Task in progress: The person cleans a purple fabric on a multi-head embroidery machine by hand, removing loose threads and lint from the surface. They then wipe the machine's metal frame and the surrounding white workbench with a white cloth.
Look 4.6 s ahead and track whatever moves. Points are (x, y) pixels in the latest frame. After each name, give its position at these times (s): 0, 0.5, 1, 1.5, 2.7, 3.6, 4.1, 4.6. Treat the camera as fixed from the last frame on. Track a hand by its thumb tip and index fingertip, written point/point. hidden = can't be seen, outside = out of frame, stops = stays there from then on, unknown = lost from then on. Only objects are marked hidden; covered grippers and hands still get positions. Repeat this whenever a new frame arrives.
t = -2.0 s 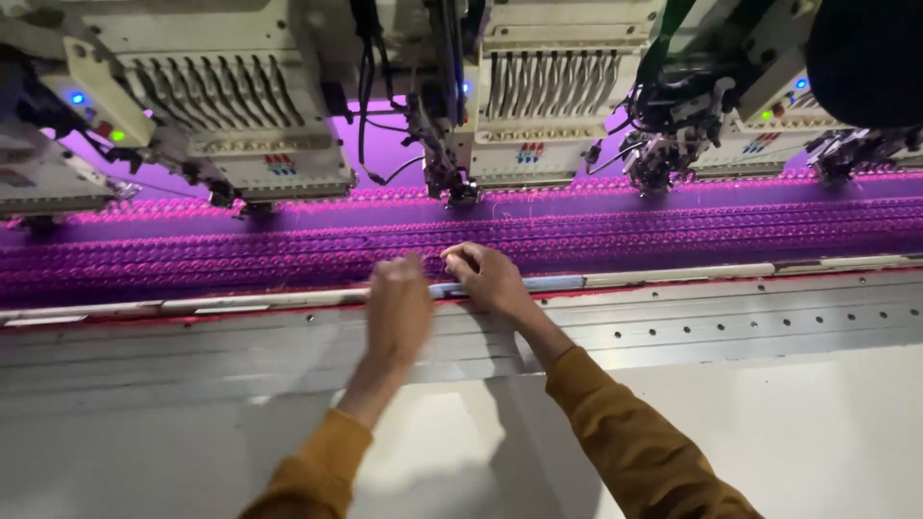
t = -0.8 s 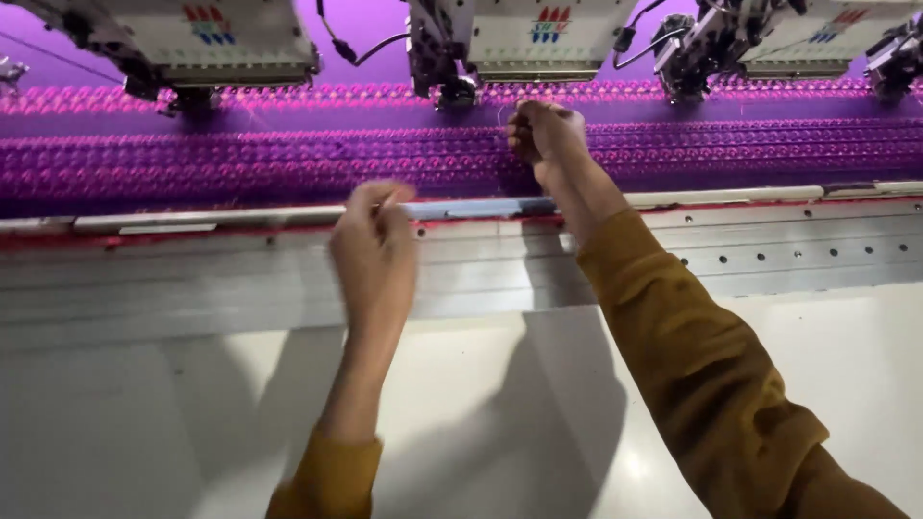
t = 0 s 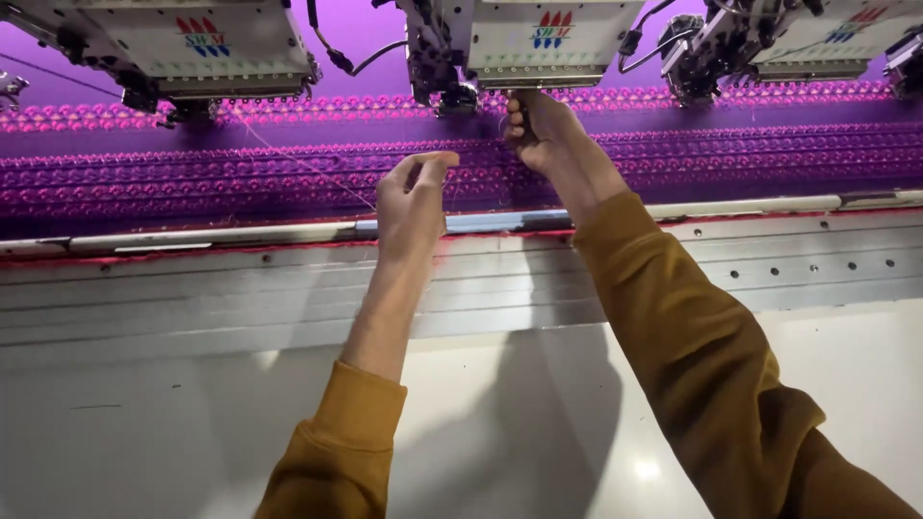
bunch of loose pink threads: (450, 159) (450, 161) (465, 164) hidden (177, 200) (74, 206) (61, 210) (42, 208)
left hand: (436, 167)/(462, 156) (437, 168)/(460, 158) (459, 156)/(473, 163) (523, 199)/(528, 211) (148, 198)/(181, 199) (40, 207)/(81, 203) (24, 212)/(66, 207) (6, 211)/(51, 208)
right hand: (514, 97)/(516, 96) (509, 101)/(509, 100) (514, 178)/(518, 183) (521, 132)/(503, 143) (307, 136)/(314, 128) (258, 121)/(268, 114) (264, 116)/(270, 112) (254, 120)/(263, 118)

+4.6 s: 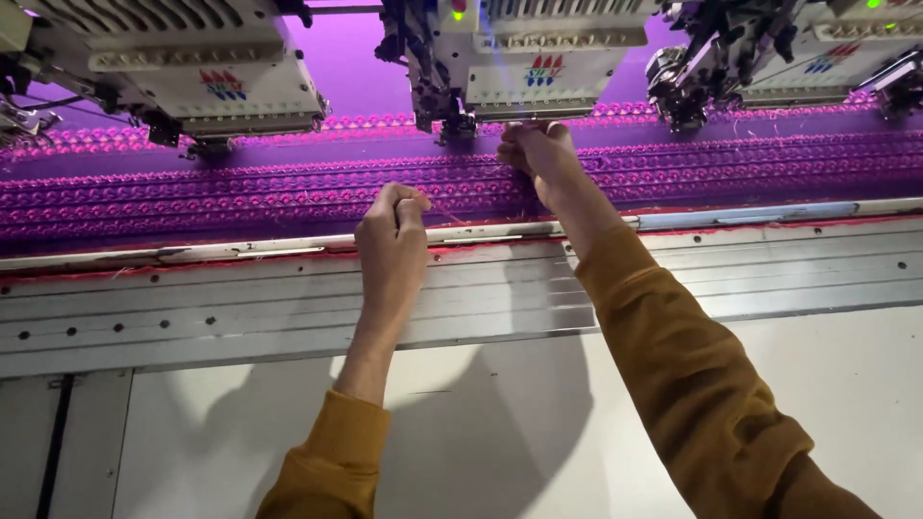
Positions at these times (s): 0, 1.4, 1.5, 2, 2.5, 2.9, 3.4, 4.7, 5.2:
bunch of loose pink threads: (427, 205) (502, 220) (509, 222) (517, 226) (518, 202) (509, 213) (493, 216) (250, 320) (179, 297)
left hand: (406, 207)/(429, 204) (490, 219)/(512, 229) (498, 221)/(519, 227) (503, 225)/(525, 230) (499, 213)/(524, 199) (493, 227)/(516, 215) (469, 210)/(489, 189) (260, 264)/(274, 264) (126, 233)/(133, 257)
right hand: (510, 132)/(513, 130) (500, 114)/(486, 119) (502, 126)/(493, 121) (596, 204)/(611, 200) (623, 188)/(622, 185) (610, 207)/(614, 204) (569, 170)/(551, 159) (249, 246)/(245, 240) (302, 154)/(309, 150)

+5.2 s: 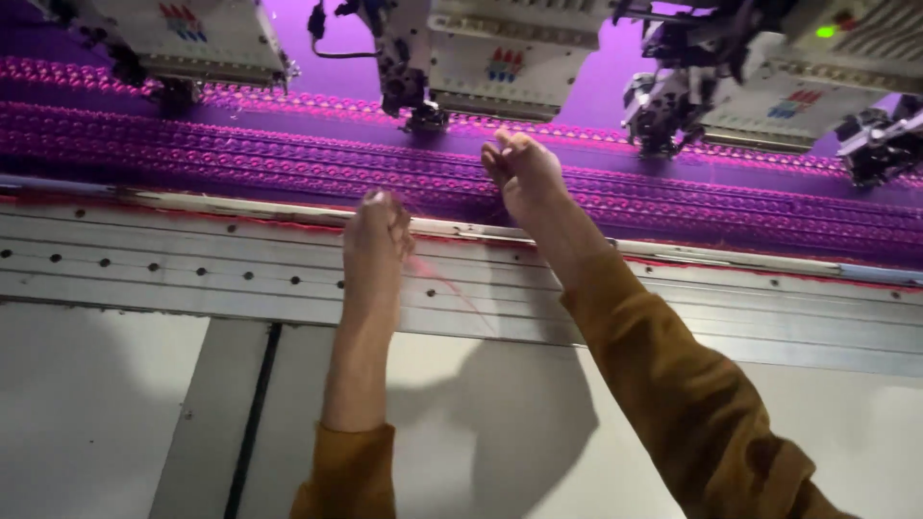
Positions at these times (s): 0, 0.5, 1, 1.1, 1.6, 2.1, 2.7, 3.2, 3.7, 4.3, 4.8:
bunch of loose pink threads: (424, 268) (405, 265) (421, 273) (429, 279) (431, 288) (471, 251) (449, 232) (213, 212) (76, 263) (81, 297) (89, 252)
left hand: (388, 197)/(394, 221) (378, 198)/(376, 234) (395, 205)/(407, 239) (402, 208)/(423, 229) (416, 218)/(438, 216) (466, 232)/(474, 255) (434, 215)/(456, 230) (182, 202)/(209, 222) (21, 242)/(81, 271) outside/(46, 277) (34, 233)/(93, 255)
right hand: (499, 147)/(505, 144) (480, 141)/(478, 138) (480, 181)/(483, 175) (481, 198)/(482, 193) (441, 376)/(448, 381) (489, 123)/(476, 131) (460, 106)/(457, 108) (244, 180)/(246, 207) (257, 96)/(276, 98) (234, 106)/(235, 113) (258, 138)/(261, 158)

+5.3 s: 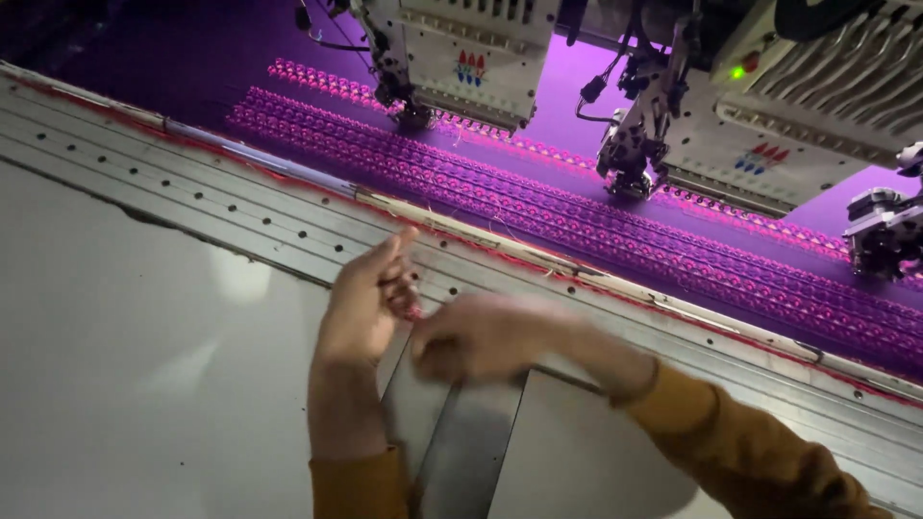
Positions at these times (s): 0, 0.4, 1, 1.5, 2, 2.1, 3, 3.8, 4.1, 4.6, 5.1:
bunch of loose pink threads: (414, 310) (372, 240) (398, 262) (408, 272) (502, 289) (515, 280) (446, 248) (439, 244) (441, 240) (433, 237) (481, 244)
left hand: (399, 238)/(415, 235) (327, 223)/(332, 215) (362, 230)/(378, 234) (365, 236)/(368, 247) (505, 298)/(487, 289) (515, 274)/(507, 310) (438, 235)/(438, 265) (426, 232)/(434, 251) (428, 231)/(438, 264) (425, 227)/(435, 251) (477, 242)/(474, 263)
right hand: (424, 366)/(419, 363) (440, 124)/(423, 136) (443, 86)/(434, 107) (440, 109)/(425, 100) (500, 309)/(500, 338) (519, 295)/(507, 312) (522, 203)/(530, 197) (523, 201)/(530, 196) (541, 176)/(541, 175) (528, 195)/(534, 189) (593, 233)/(577, 227)

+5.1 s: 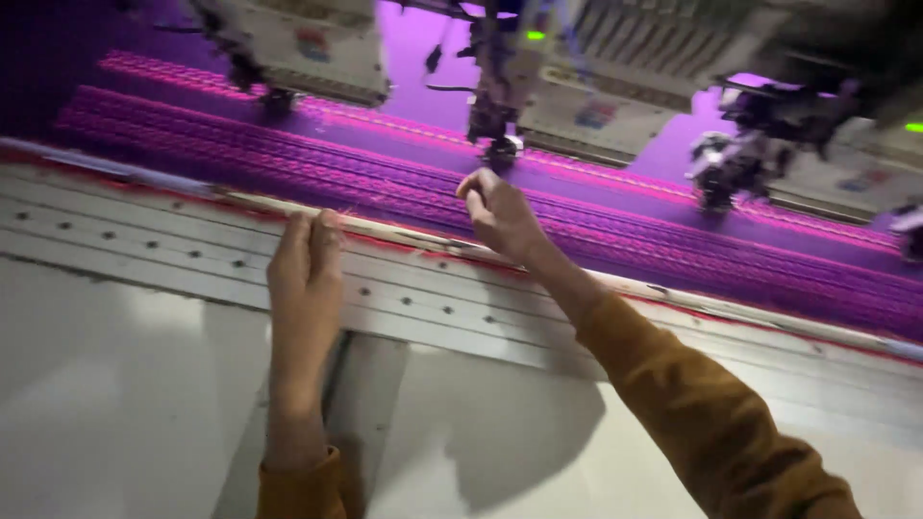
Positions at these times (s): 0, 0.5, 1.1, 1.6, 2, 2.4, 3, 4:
bunch of loose pink threads: (337, 222) (565, 311) (555, 292) (560, 250) (545, 235) (563, 252) (378, 229) (397, 180)
left hand: (329, 221)/(336, 243) (569, 238)/(594, 259) (541, 235)/(555, 265) (556, 236)/(560, 268) (537, 232)/(542, 266) (556, 246)/(559, 274) (365, 214)/(352, 215) (406, 192)/(394, 198)
right hand: (470, 200)/(457, 196) (599, 241)/(585, 228) (630, 249)/(623, 241) (661, 181)/(645, 190) (633, 182)/(630, 190) (641, 197)/(637, 202) (627, 256)/(622, 228) (644, 313)/(633, 282)

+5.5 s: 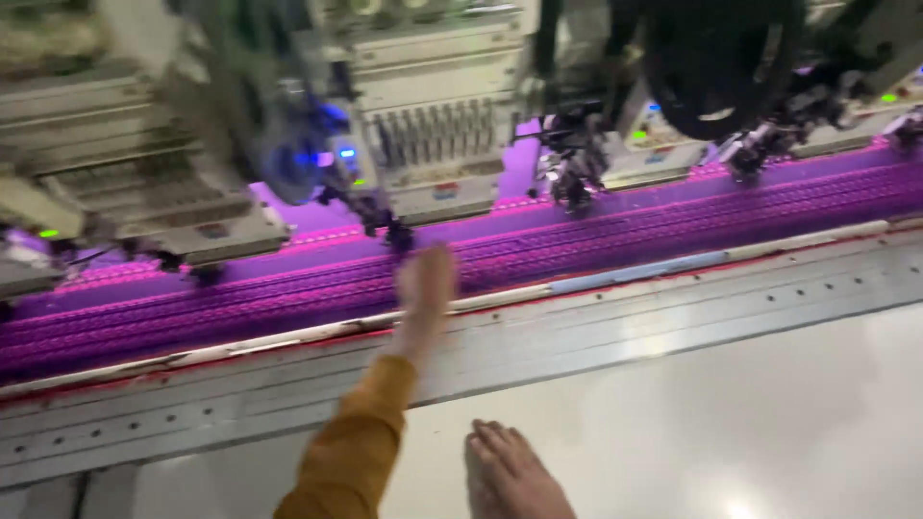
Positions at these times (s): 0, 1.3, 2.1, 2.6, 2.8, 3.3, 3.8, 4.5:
bunch of loose pink threads: hidden (477, 231) (454, 241) (458, 234) (462, 235) (483, 227) (534, 201) (653, 140)
left hand: (439, 268)/(446, 273) (477, 228)/(464, 240) (455, 244)/(452, 250) (472, 239)/(467, 250) (477, 239)/(469, 240) (488, 235)/(486, 235) (493, 265)/(477, 250) (659, 144)/(657, 140)
right hand: (483, 478)/(474, 441) (476, 481)/(477, 432) (541, 277)/(547, 272) (540, 284)/(548, 264) (536, 286)/(548, 265) (542, 284)/(549, 258) (544, 284)/(543, 269) (748, 91)/(817, 91)

